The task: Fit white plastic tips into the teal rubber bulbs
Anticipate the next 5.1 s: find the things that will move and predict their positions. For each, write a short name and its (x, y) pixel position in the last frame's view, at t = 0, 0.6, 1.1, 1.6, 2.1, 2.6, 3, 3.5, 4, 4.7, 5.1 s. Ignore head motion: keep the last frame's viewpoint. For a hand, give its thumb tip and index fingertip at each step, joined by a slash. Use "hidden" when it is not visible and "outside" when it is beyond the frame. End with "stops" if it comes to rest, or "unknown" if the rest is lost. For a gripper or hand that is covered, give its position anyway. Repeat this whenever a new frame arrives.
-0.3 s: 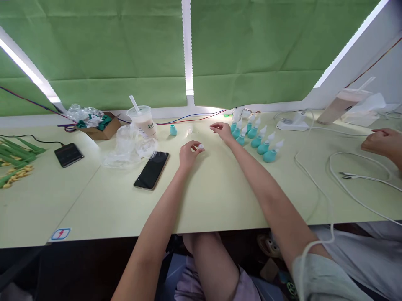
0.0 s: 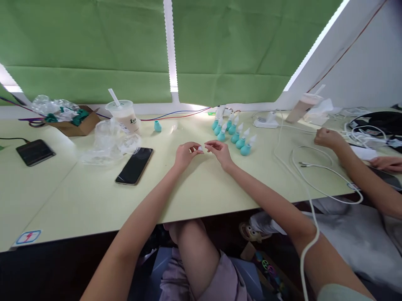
white plastic tip base: (200, 150) (203, 155) (203, 156) (203, 155) (204, 158) (204, 158) (203, 160) (204, 158) stops
left hand: (201, 150)/(200, 149) (205, 155)/(204, 153) (207, 157)/(204, 154) (206, 156)/(204, 155) (205, 158)/(204, 157) (205, 159)/(204, 158) (201, 160)/(205, 160) (203, 160)/(204, 158) (201, 160)/(204, 160) (203, 157)/(208, 159) (204, 157)/(207, 159)
right hand: (204, 145)/(204, 145) (205, 152)/(204, 153) (204, 154)/(204, 155) (204, 154)/(205, 154) (205, 157)/(205, 157) (204, 158)/(205, 158) (204, 160)/(206, 159) (203, 157)/(206, 157) (201, 159)/(206, 158) (207, 159)/(206, 156) (207, 158)/(206, 155)

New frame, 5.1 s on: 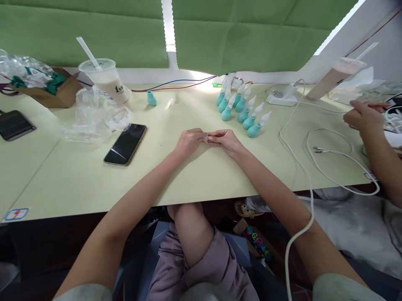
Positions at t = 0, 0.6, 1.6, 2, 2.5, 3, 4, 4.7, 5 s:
white plastic tip base: (206, 138) (206, 135) (207, 135) (206, 132) (205, 131) (164, 116) (170, 124) (160, 120) (159, 116)
left hand: (204, 137)/(207, 140) (206, 133)/(208, 135) (206, 133)/(208, 136) (205, 131)/(207, 130) (205, 130)/(206, 130) (163, 113)/(166, 111) (170, 126)/(170, 122) (161, 117)/(164, 116) (161, 117)/(161, 112)
right hand: (207, 138)/(206, 135) (208, 135)/(205, 133) (208, 135)/(206, 133) (209, 133)/(205, 130) (209, 132)/(205, 128) (203, 133)/(199, 133) (180, 102)/(176, 100) (174, 102)/(171, 100) (176, 102)/(173, 99)

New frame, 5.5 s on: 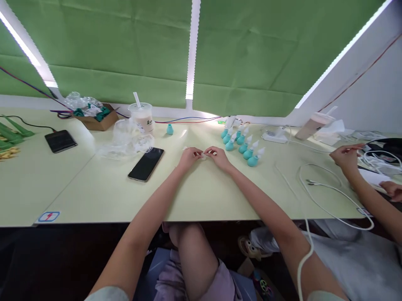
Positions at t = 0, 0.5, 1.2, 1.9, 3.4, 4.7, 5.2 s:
white plastic tip base: (201, 156) (203, 154) (204, 154) (203, 155) (203, 152) (208, 153) (188, 139)
translucent pointed nozzle tip: (205, 155) (209, 154) (209, 153) (209, 154) (208, 152) (212, 154) (185, 139)
left hand: (202, 155)/(204, 153) (203, 157)/(204, 153) (208, 156)/(207, 150) (210, 155)/(208, 152) (210, 153)/(209, 151) (212, 156)/(210, 150) (193, 141)/(194, 137)
right hand: (206, 152)/(205, 153) (208, 152)/(207, 153) (207, 154)/(206, 152) (207, 154)/(209, 153) (208, 153)/(206, 148) (211, 150)/(206, 147) (203, 149)/(200, 145)

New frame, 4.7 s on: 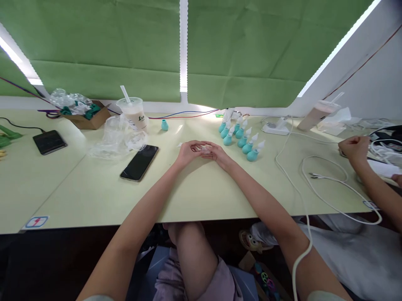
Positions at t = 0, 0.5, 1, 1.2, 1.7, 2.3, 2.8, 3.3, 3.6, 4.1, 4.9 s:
white plastic tip base: (203, 150) (182, 135) (181, 138) (186, 139) (207, 147) (205, 148) (206, 154) (207, 154) (209, 146) (205, 151) (205, 150)
translucent pointed nozzle tip: (206, 150) (179, 135) (179, 133) (183, 137) (202, 150) (201, 150) (202, 155) (204, 155) (206, 148) (202, 152) (201, 153)
left hand: (207, 152)/(205, 146) (186, 137)/(188, 133) (179, 131)/(179, 133) (188, 137)/(187, 136) (202, 150)/(203, 153) (203, 150)/(203, 154) (205, 156)/(203, 158) (206, 157)/(204, 158) (206, 150)/(205, 149) (203, 145)/(201, 158) (169, 126)/(160, 123)
right hand: (206, 146)/(201, 143) (198, 145)/(195, 141) (185, 145)/(182, 144) (198, 146)/(200, 145) (207, 144)/(209, 144) (206, 148)/(207, 147) (207, 155)/(206, 153) (206, 156)/(205, 154) (209, 148)/(207, 144) (203, 154)/(202, 146) (201, 155)/(200, 152)

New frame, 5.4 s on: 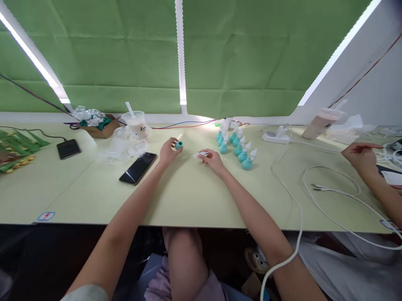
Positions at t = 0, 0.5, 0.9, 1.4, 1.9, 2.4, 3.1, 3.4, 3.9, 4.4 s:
teal rubber bulb: (178, 145) (192, 161) (193, 164) (193, 165) (193, 166) (194, 165) (195, 159) (200, 158) (201, 159) (204, 155)
white plastic tip base: (202, 154) (204, 156) (204, 161) (201, 163) (200, 164) (201, 162) (192, 152) (200, 149) (202, 148) (207, 145)
translucent pointed nozzle tip: (197, 156) (208, 156) (208, 160) (205, 162) (205, 163) (205, 162) (191, 145) (200, 143) (202, 143) (208, 139)
left hand: (181, 148)/(179, 143) (196, 163)/(197, 159) (197, 165)/(196, 163) (197, 167)/(196, 164) (199, 169)/(196, 166) (201, 167)/(197, 164) (196, 155)/(192, 155) (181, 145)/(182, 147) (179, 145)/(183, 150) (182, 146)/(185, 152)
right hand: (198, 156)/(199, 154) (201, 156)/(202, 154) (201, 162)/(202, 159) (200, 165)/(199, 162) (198, 166)/(197, 165) (199, 164)/(197, 160) (190, 163)/(191, 153) (196, 158)/(197, 156) (199, 158)/(200, 155) (200, 154)/(201, 153)

